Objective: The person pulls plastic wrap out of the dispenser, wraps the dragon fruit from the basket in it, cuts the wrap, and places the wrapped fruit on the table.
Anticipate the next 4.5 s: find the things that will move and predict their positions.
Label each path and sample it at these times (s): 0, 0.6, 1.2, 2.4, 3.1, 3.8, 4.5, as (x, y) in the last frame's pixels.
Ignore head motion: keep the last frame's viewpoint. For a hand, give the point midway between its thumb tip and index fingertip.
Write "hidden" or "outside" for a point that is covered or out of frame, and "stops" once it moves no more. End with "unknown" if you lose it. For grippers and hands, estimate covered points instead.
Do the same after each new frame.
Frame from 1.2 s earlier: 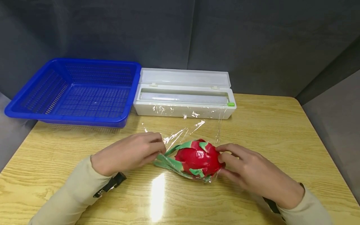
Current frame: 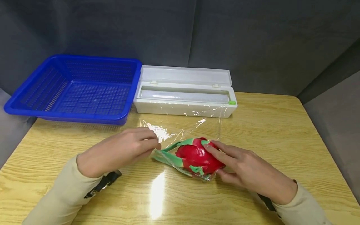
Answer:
left hand: (162, 148) (165, 153) (164, 151) (184, 137) (187, 139) (181, 146) (184, 153)

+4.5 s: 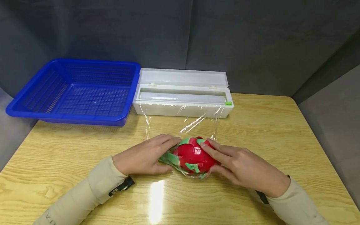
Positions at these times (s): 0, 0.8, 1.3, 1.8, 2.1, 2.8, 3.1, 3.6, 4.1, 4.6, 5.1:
right hand: (211, 158) (210, 150) (209, 147) (208, 144) (208, 142) (208, 137) stops

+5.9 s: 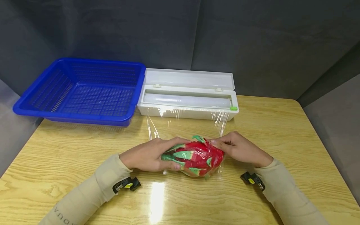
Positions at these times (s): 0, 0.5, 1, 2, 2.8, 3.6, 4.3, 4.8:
red and green dragon fruit: (195, 157) (195, 159) (195, 159) (196, 164) stops
right hand: (214, 144) (213, 146) (215, 148) (217, 155) (215, 155) (221, 144) (223, 148) (221, 152)

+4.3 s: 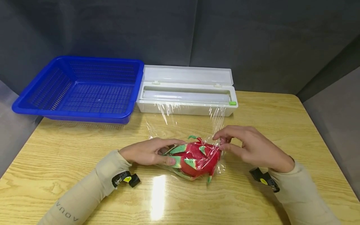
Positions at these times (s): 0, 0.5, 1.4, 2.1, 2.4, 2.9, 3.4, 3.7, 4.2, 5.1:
red and green dragon fruit: (195, 159) (195, 160) (194, 160) (193, 158) (193, 158) (193, 157) (193, 157) (193, 157) (195, 156) (195, 150)
left hand: (187, 151) (186, 152) (187, 152) (186, 150) (186, 149) (183, 151) (183, 153) (183, 151) (181, 146) (186, 147)
right hand: (222, 144) (220, 147) (219, 151) (214, 155) (213, 153) (213, 154) (213, 154) (214, 154) (216, 152) (217, 147)

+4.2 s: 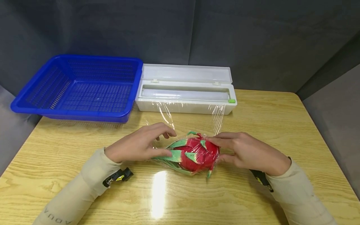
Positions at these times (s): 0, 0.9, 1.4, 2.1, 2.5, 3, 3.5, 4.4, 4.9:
red and green dragon fruit: (193, 154) (194, 148) (195, 146) (195, 145) (195, 145) (195, 145) (194, 147) (193, 151) (192, 153)

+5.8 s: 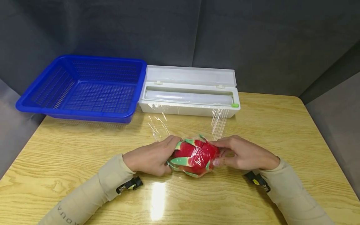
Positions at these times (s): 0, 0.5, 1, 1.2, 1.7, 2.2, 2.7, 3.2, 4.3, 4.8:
red and green dragon fruit: (194, 157) (194, 159) (193, 161) (193, 162) (193, 164) (192, 166) (193, 168) (192, 170) (192, 165) (192, 163)
left hand: (181, 154) (181, 156) (181, 158) (180, 159) (180, 161) (182, 163) (181, 166) (179, 170) (180, 165) (179, 164)
right hand: (214, 153) (213, 156) (213, 157) (213, 158) (214, 161) (213, 162) (214, 164) (216, 168) (217, 155) (225, 143)

